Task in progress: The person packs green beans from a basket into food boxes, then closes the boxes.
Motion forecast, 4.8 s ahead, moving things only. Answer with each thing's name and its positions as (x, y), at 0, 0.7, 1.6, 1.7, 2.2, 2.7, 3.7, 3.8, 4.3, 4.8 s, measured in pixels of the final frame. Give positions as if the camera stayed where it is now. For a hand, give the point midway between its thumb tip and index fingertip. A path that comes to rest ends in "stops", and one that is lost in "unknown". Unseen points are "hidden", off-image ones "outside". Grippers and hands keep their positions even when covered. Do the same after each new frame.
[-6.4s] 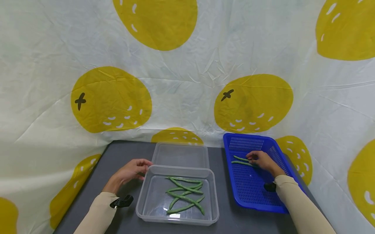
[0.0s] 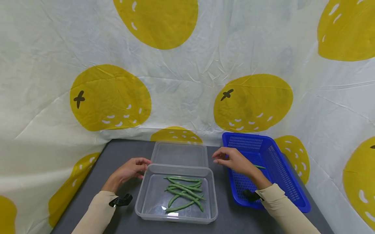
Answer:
green bean: (255, 166) (255, 166) (255, 166) (255, 166) (247, 164) (248, 164) (243, 161) (242, 160) (239, 156) (233, 156)
right hand: (218, 161) (233, 157) (246, 160) (247, 160) (249, 164) (251, 166) (249, 161) (249, 160) (245, 157) (238, 156)

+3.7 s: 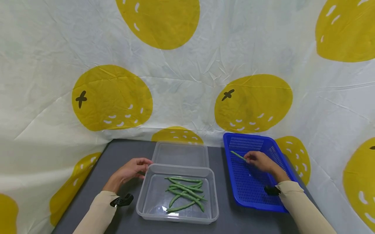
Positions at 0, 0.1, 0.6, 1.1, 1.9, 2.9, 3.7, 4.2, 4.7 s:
green bean: (244, 159) (244, 158) (240, 155) (234, 154) (221, 157) (202, 166) (186, 179) (183, 191) (183, 191)
right hand: (250, 161) (250, 160) (246, 157) (239, 156) (226, 159) (207, 167) (193, 180) (196, 168) (204, 150)

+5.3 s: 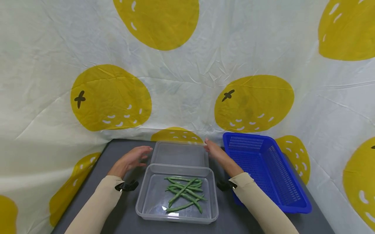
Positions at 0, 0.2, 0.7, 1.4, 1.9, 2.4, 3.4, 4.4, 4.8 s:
translucent plastic lid: (180, 157) (180, 157) (181, 159) (180, 156) (179, 152) (181, 149) (180, 150) (179, 166) (178, 180)
left hand: (154, 150) (154, 149) (155, 149) (153, 147) (153, 146) (154, 147) (152, 149) (150, 152) (151, 161)
right hand: (209, 141) (210, 142) (210, 148) (214, 147) (212, 146) (214, 146) (215, 145) (213, 150) (212, 162)

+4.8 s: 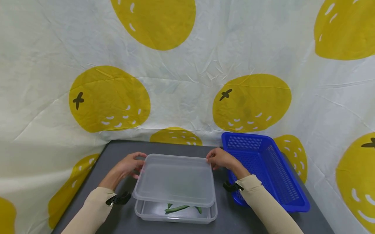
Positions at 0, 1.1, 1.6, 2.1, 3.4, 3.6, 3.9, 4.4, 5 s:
translucent plastic lid: (176, 179) (176, 191) stops
left hand: (149, 160) (149, 170) (151, 169) (152, 167) (164, 174) (164, 176) (165, 178) (169, 181) (178, 184)
right hand: (210, 161) (211, 170) (211, 172) (211, 170) (194, 177) (193, 177) (193, 178) (186, 183) (184, 184)

